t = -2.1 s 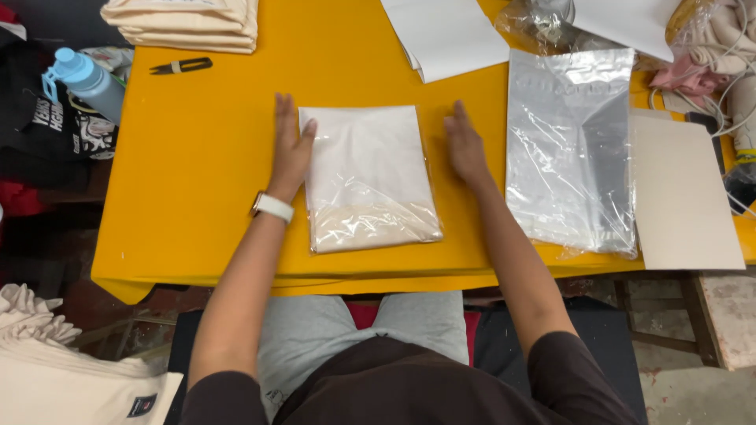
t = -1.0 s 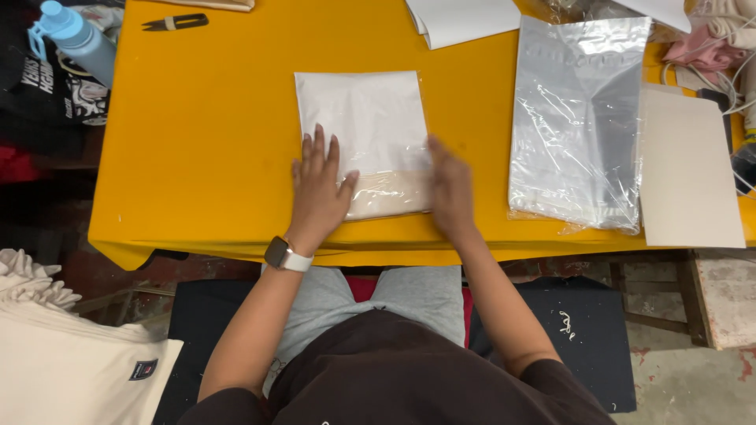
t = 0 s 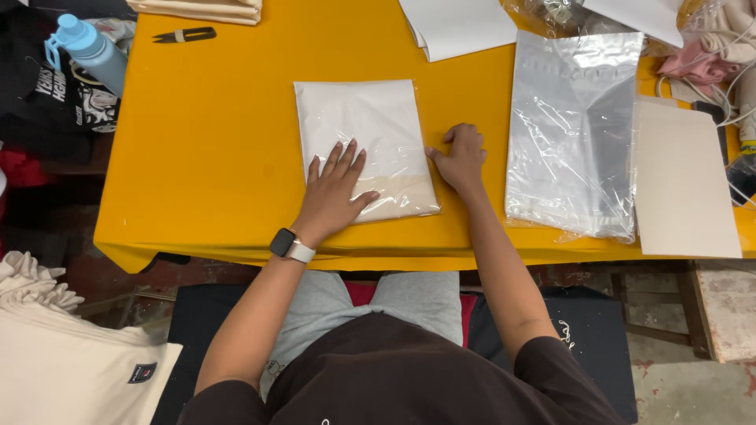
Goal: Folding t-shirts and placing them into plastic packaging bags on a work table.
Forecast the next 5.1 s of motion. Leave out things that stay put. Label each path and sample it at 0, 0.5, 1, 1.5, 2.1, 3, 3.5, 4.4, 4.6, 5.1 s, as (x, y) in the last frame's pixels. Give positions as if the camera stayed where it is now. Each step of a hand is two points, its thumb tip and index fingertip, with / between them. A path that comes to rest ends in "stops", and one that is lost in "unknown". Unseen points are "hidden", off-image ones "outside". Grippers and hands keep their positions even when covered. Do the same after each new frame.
bagged cream t-shirt with white paper: (365, 150) (363, 146) (361, 148) (372, 130) (367, 144) (366, 144) (368, 150) outside outside outside
left hand: (374, 191)/(362, 156) (359, 128)/(353, 94) (339, 115)/(320, 92) (323, 85)/(311, 83) (238, 157)/(252, 135) (365, 140)/(357, 106) (324, 170)/(311, 139) (296, 134)/(295, 119) (298, 138)/(295, 118) (294, 104)/(294, 95)
right hand: (433, 148)/(448, 141) (364, 124)/(359, 96) (378, 110)/(385, 91) (408, 74)/(420, 78) (520, 139)/(516, 109) (369, 134)/(364, 106) (413, 181)/(423, 174) (346, 46)/(350, 24) (344, 48)/(345, 24) (256, 16)/outside

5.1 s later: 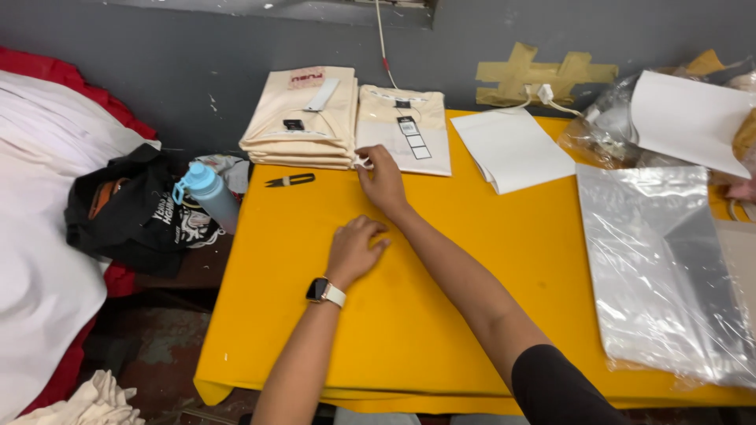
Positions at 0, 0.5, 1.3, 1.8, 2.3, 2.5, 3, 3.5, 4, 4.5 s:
folded cream FUBU t-shirt: (301, 109) (299, 106) (441, 261) (453, 271) (460, 293) (461, 302) (457, 301) (482, 332) (467, 330) (468, 336)
left hand: (386, 238)/(385, 229) (379, 233)/(379, 229) (396, 290)/(372, 264) (371, 240)/(366, 231) (400, 289)/(387, 269) (389, 311)/(379, 294) (412, 257)/(407, 250) (406, 320)/(406, 316) (451, 244)/(451, 238) (442, 252)/(432, 248)
right hand: (358, 167)/(357, 153) (337, 155)/(333, 143) (530, 284)/(526, 268) (529, 298)/(532, 306) (528, 276)/(522, 274) (526, 262)/(521, 268) (496, 230)/(497, 222) (534, 237)/(522, 233) (535, 277)/(537, 274) (527, 270)/(528, 265)

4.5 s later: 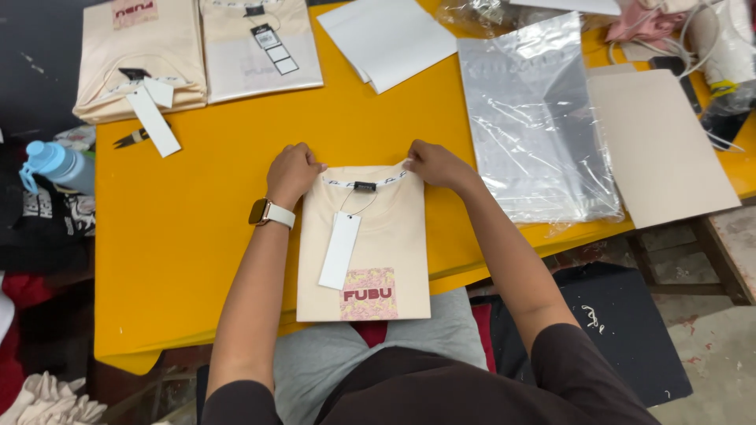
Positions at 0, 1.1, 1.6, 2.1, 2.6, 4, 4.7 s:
folded cream FUBU t-shirt: (365, 242) (387, 233) (459, 208) (472, 222) (463, 221) (457, 222) (453, 220)
folded white paper sheet: (387, 40) (395, 68) (304, 130) (330, 142) (331, 26) outside (428, 11)
folded white paper sheet: hidden hidden (326, 100) (333, 132) (354, 118) (384, 65) (413, 57)
left hand: (322, 168)/(312, 167) (350, 89)/(346, 82) (276, 127)/(250, 108) (359, 163)/(360, 160) (268, 63)/(270, 43) (344, 10)/(332, 36) (439, 61)/(439, 59)
right hand: (408, 165)/(412, 159) (441, 224)/(430, 207) (510, 229)/(509, 219) (520, 249)/(518, 237) (514, 251)/(507, 233) (511, 245)/(506, 233) (509, 243)/(502, 231)

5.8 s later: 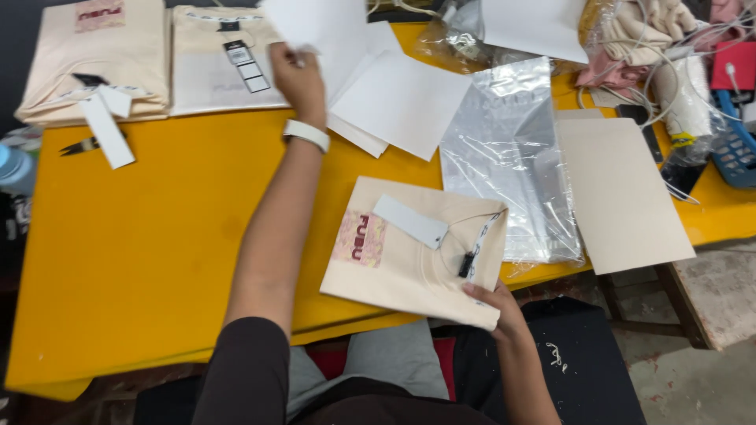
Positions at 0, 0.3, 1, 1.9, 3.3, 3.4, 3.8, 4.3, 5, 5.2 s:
folded cream FUBU t-shirt: (416, 250) (403, 210) (449, 187) (394, 251) (348, 255) (348, 252) (351, 259) (348, 259) (344, 261) (352, 257)
folded white paper sheet: (321, 35) (249, 131) (208, 229) (247, 258) (240, 258) (234, 257) (312, 254) (315, 255) (317, 266) (322, 259)
left hand: (304, 57)/(297, 57) (201, 158)/(180, 153) (294, 240)/(262, 215) (267, 289)/(264, 257) (203, 290)/(171, 289) (198, 291)/(170, 282) (344, 286)/(348, 278) (355, 300)/(358, 296) (289, 242)/(289, 219) (314, 239)/(301, 212)
right hand: (465, 288)/(465, 271) (448, 246)/(453, 230) (481, 249)/(490, 215) (433, 284)/(434, 257) (356, 254)/(355, 227) (359, 247)/(357, 229) (387, 224)/(399, 220) (358, 247)/(351, 250) (335, 276)/(331, 266) (324, 294)/(326, 255)

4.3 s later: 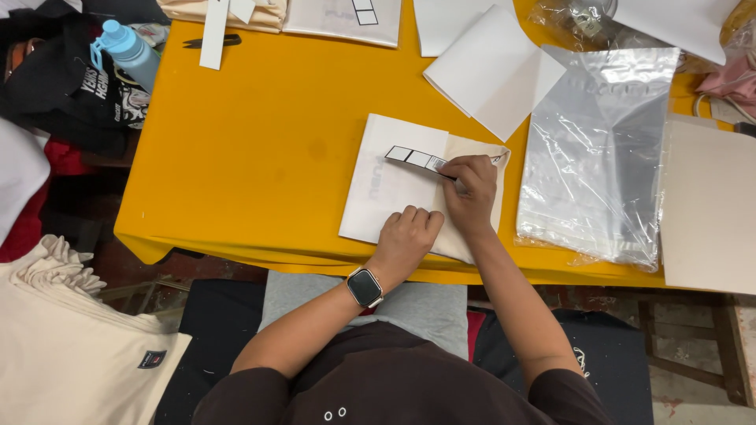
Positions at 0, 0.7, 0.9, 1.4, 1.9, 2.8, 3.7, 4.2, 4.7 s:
clear plastic packaging bag: (595, 153) (595, 153) (595, 153) (595, 153) (595, 153) (598, 153) (645, 3) (335, 14) (311, 85)
left hand: (426, 224)/(431, 220) (385, 150)/(387, 131) (401, 159)/(393, 132) (398, 144)/(388, 117) (404, 207)/(390, 166) (428, 171)/(403, 122) (420, 163)/(397, 119) (339, 69)/(254, 9) (258, 64)/(258, 57)
right hand: (444, 173)/(438, 173) (416, 194)/(413, 185) (404, 206)/(412, 173) (396, 212)/(410, 162) (398, 210)/(412, 164) (557, 59)/(573, 31) outside outside (344, 93)/(350, 90)

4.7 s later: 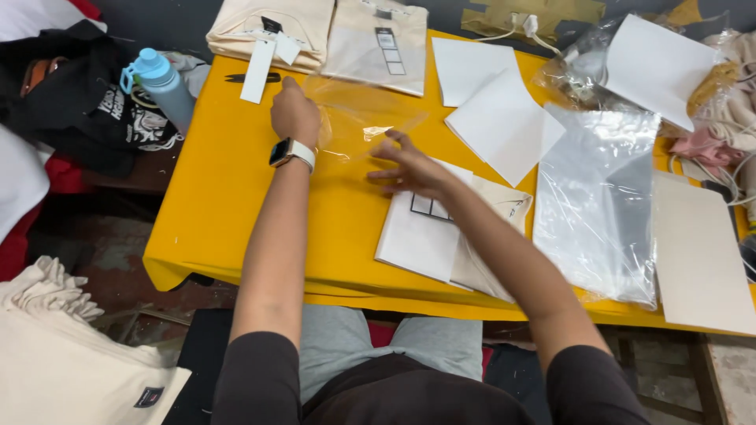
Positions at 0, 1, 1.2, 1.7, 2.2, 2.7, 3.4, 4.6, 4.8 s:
clear plastic packaging bag: (354, 124) (369, 118) (169, 39) (271, 93) (326, 121) (269, 102) (264, 156) (332, 133) (348, 135)
left hand: (297, 100)/(297, 94) (304, 114)/(305, 108) (171, 84)/(151, 69) (307, 134)/(306, 128) (337, 115)/(328, 107) (266, 165)/(256, 163) (312, 160)/(276, 141) (385, 130)/(391, 127) (415, 147)/(431, 138)
right hand: (389, 134)/(385, 130) (445, 171)/(455, 152) (445, 179)/(455, 170) (445, 183)/(451, 171) stops

